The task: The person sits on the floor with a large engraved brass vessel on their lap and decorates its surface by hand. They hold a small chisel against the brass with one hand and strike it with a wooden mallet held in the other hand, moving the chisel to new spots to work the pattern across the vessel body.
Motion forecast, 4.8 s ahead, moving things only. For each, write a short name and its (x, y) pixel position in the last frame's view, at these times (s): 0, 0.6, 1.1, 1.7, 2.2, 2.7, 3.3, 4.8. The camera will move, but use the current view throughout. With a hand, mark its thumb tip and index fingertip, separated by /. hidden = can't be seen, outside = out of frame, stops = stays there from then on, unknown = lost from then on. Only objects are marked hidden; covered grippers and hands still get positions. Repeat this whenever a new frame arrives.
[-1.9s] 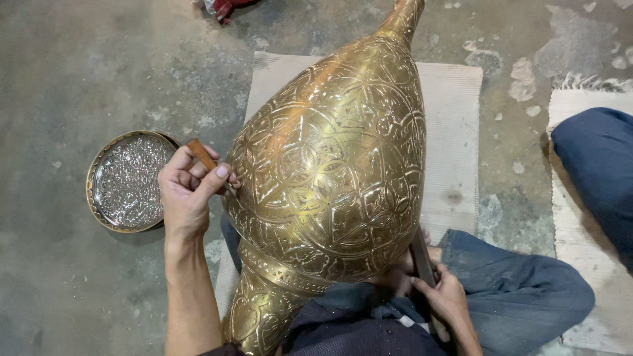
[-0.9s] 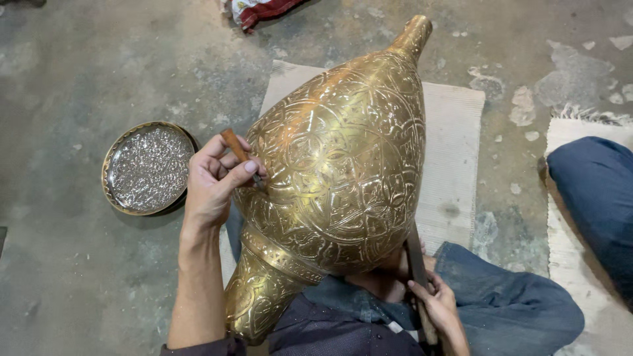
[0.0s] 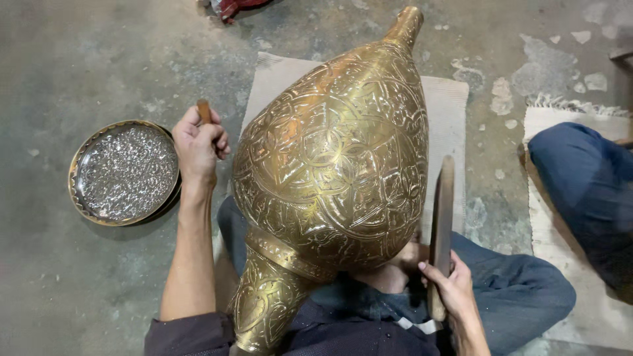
large engraved brass vessel: (329, 170) (329, 170) (328, 173) (342, 178) (332, 178) (337, 169) stops
small orange-handled chisel: (206, 116) (217, 131) hidden hidden (227, 151) (197, 163) (275, 192) (246, 234)
long wooden mallet stick: (441, 235) (439, 211) (441, 212) (457, 228) (448, 220) (433, 199) (438, 138) (423, 172)
left hand: (222, 118)/(223, 113) (223, 114)/(231, 121) (263, 149)/(271, 158) (250, 135)/(262, 146) (235, 144)/(242, 145) (205, 160)/(205, 157) (282, 192)/(283, 188) (255, 232)/(254, 225)
right hand: (415, 256)/(422, 243) (434, 217)/(446, 193) (434, 189)/(441, 176) (442, 195)/(407, 184) (421, 183)/(409, 177) (429, 203)/(448, 199) (407, 198)/(415, 189) (401, 243)/(405, 232)

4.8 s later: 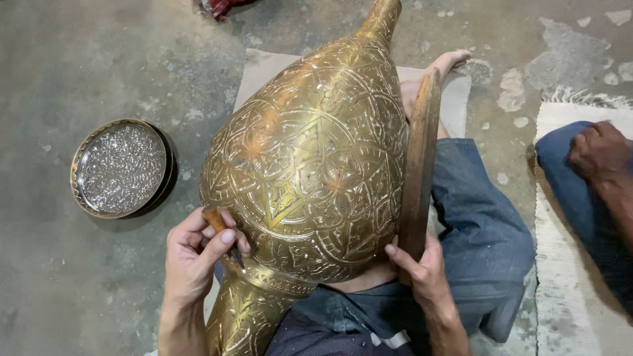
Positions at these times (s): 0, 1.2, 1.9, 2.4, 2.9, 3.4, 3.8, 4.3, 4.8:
small orange-handled chisel: (223, 232) (296, 173) (352, 172) (362, 187) (360, 178) (356, 177) (350, 178) (345, 182) (342, 184)
long wooden mallet stick: (419, 173) (492, 195) (437, 206) (452, 198) (467, 168) (475, 125) (458, 122) (487, 116) (469, 121)
left hand: (230, 231)/(232, 224) (308, 190)/(308, 163) (352, 194)/(367, 145) (358, 206)/(382, 180) (361, 199)/(378, 158) (355, 198)/(364, 162) (354, 197)/(358, 162) (352, 201)/(354, 157) (350, 203)/(351, 166)
right hand: (391, 247)/(397, 235) (429, 259)/(438, 252) (439, 261)/(455, 244) (487, 242)/(500, 222) (513, 222)/(515, 196) (513, 216)/(511, 181) (515, 213)/(506, 175) (517, 195)/(501, 164) (490, 184)/(486, 157)

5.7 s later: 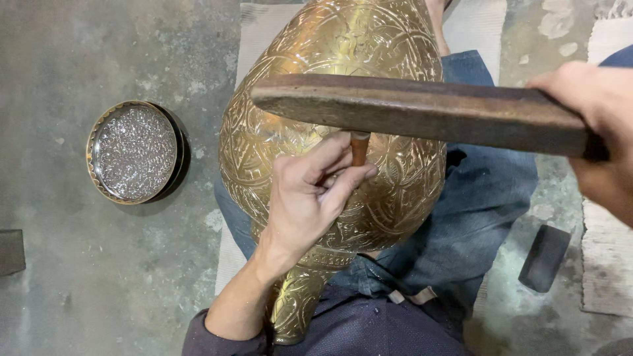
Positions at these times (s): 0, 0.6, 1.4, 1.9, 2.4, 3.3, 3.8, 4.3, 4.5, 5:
small orange-handled chisel: (359, 154) (348, 161) (341, 168) (336, 164) (339, 166) (371, 142) (377, 143) (390, 157) (395, 158) (397, 166)
long wooden mallet stick: (425, 112) (406, 119) (384, 132) (431, 63) (337, 62) (518, 158) (425, 172) (456, 146) (541, 150) (540, 160)
left hand: (368, 168)/(361, 148) (360, 173)/(349, 159) (354, 178)/(345, 155) (348, 177)/(341, 147) (350, 177)/(342, 158) (377, 166)/(384, 121) (376, 165)/(394, 125) (380, 177)/(392, 154) (386, 177)/(411, 146) (385, 187)/(409, 160)
right hand: (545, 130)/(520, 90) (526, 130)/(510, 97) (522, 145)/(501, 100) (499, 147)/(485, 94) (504, 153)/(491, 98) (445, 221)/(458, 211) (453, 222)/(470, 194) (475, 203)/(491, 179) (465, 205)/(481, 179) (459, 215)/(471, 185)

